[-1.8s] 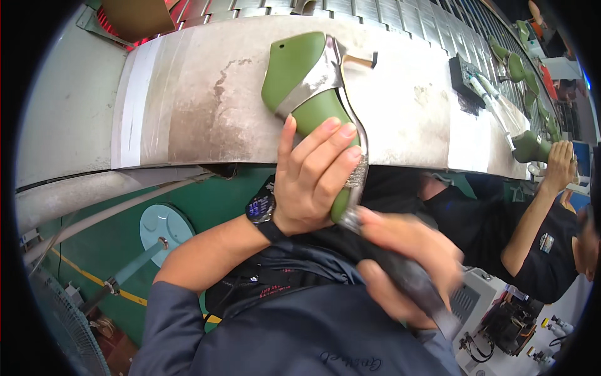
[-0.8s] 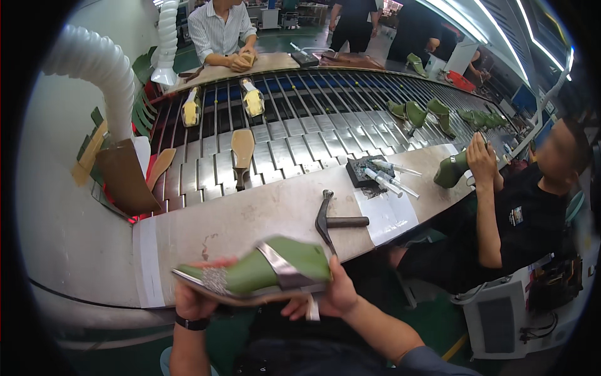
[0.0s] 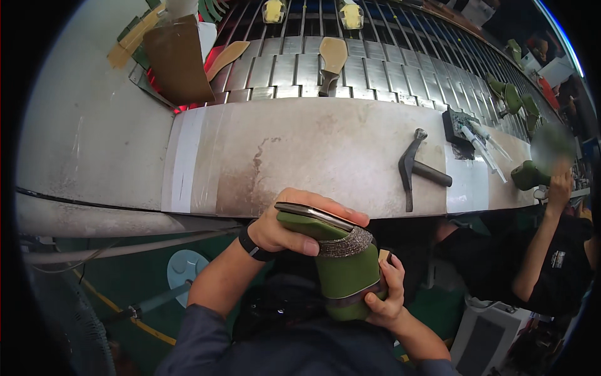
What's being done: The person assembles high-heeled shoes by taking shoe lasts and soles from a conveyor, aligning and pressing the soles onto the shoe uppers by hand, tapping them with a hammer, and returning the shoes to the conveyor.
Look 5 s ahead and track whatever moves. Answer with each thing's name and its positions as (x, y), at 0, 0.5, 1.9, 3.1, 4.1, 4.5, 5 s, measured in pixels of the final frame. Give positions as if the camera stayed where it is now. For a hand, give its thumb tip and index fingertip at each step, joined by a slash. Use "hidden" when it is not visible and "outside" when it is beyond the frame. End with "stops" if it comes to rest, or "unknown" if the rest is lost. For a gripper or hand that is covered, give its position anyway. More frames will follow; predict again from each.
assembled high-heeled shoe on green last: (346, 263) (342, 250) (426, 59) stops
strappy shoe upper on green last: (350, 14) (350, 14) (350, 14) (350, 14) (342, 18) (248, 128) (245, 143)
tan sole with high heel: (332, 60) (332, 60) (332, 60) (361, 83) (362, 84) (365, 84) (350, 113)
left hand: (312, 255)/(348, 211) (319, 221)/(333, 169) (342, 272)/(350, 252) (378, 96)/(389, 63) (334, 37)/(313, 17) (232, 182)/(222, 136) (233, 176)/(206, 155)
right hand: (353, 294)/(361, 292) (347, 298)/(373, 262) (282, 270)/(257, 236) (380, 84)/(377, 81) (375, 100)/(377, 89) (366, 103)/(374, 82) (325, 112)/(321, 131)

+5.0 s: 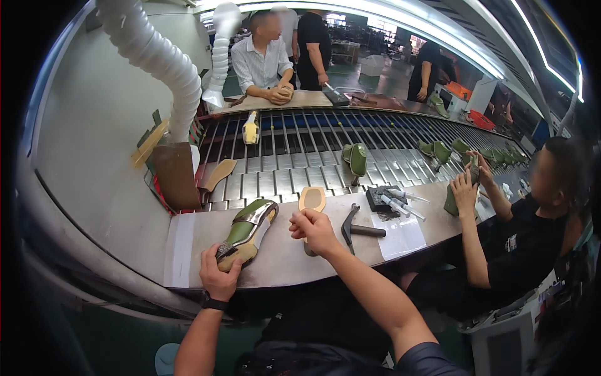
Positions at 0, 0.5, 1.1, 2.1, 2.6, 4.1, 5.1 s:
strappy shoe upper on green last: (246, 233) (244, 227) (224, 211) (279, 211) (268, 198) (281, 206) (241, 211)
tan sole with high heel: (311, 209) (308, 211) (311, 212) (308, 253) (292, 251) (311, 282) (268, 239)
left hand: (238, 257)/(218, 242) (233, 255)/(214, 238) (206, 205)/(198, 194) (290, 217)/(296, 187) (272, 212)/(284, 188) (233, 187)/(258, 170) (272, 247)/(283, 198)
right hand: (294, 209)/(293, 222) (313, 205)/(316, 229) (319, 243)/(324, 231) (305, 274)/(292, 276) (294, 270)/(289, 273) (310, 290)/(298, 297) (285, 258)/(270, 259)

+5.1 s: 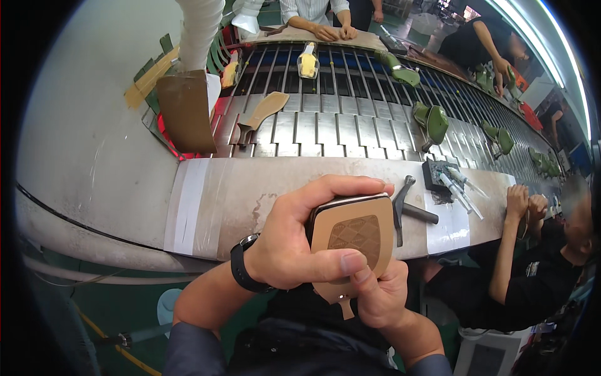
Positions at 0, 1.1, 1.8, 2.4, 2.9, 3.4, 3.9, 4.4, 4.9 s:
strappy shoe upper on green last: (324, 209) (333, 211) (333, 216) (316, 213) (279, 228) (272, 234) (269, 229) (249, 139) (285, 199)
tan sole with high heel: (352, 249) (374, 219) (377, 208) (364, 209) (287, 269) (247, 267) (233, 255) (264, 178) (309, 177)
left hand: (358, 264)/(372, 179) (323, 122)/(388, 142) (350, 174)/(376, 128) (339, 188)/(363, 131) (248, 251)/(283, 210) (225, 222)/(232, 214) (232, 215)/(225, 201) (253, 115)/(272, 93) (309, 107)/(326, 89)
right hand: (358, 262)/(333, 255) (383, 223)/(352, 219) (394, 202)/(360, 207) (379, 214)/(353, 216) (295, 284)/(305, 280) (267, 284)/(278, 279) (256, 268)/(276, 274) (280, 194)/(277, 212) (316, 204)/(303, 218)

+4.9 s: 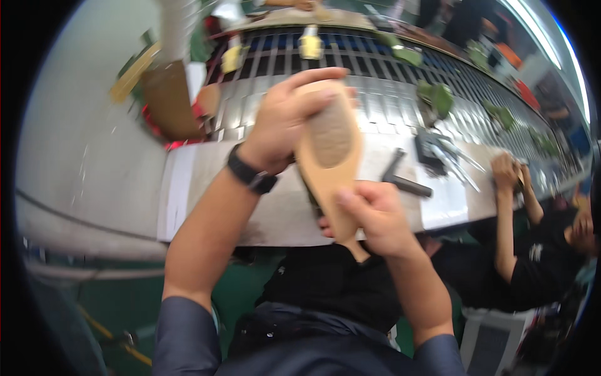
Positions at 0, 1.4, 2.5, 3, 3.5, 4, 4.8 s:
strappy shoe upper on green last: (308, 183) (298, 162) (302, 231) (309, 233) (304, 229) (295, 211) (310, 214)
tan sole with high heel: (332, 160) (326, 151) (330, 247) (328, 246) (321, 241) (314, 226) (337, 213)
left hand: (329, 89)/(339, 70) (291, 164)/(297, 128) (310, 192)/(313, 169) (308, 162)/(340, 179) (307, 161)/(340, 181) (315, 143)/(324, 155) (330, 118)/(344, 143)
right hand: (341, 186)/(326, 201) (331, 173)/(316, 192) (344, 269)/(349, 244) (339, 226)/(338, 208) (335, 222)/(332, 201) (324, 182)/(323, 165) (333, 162)/(359, 169)

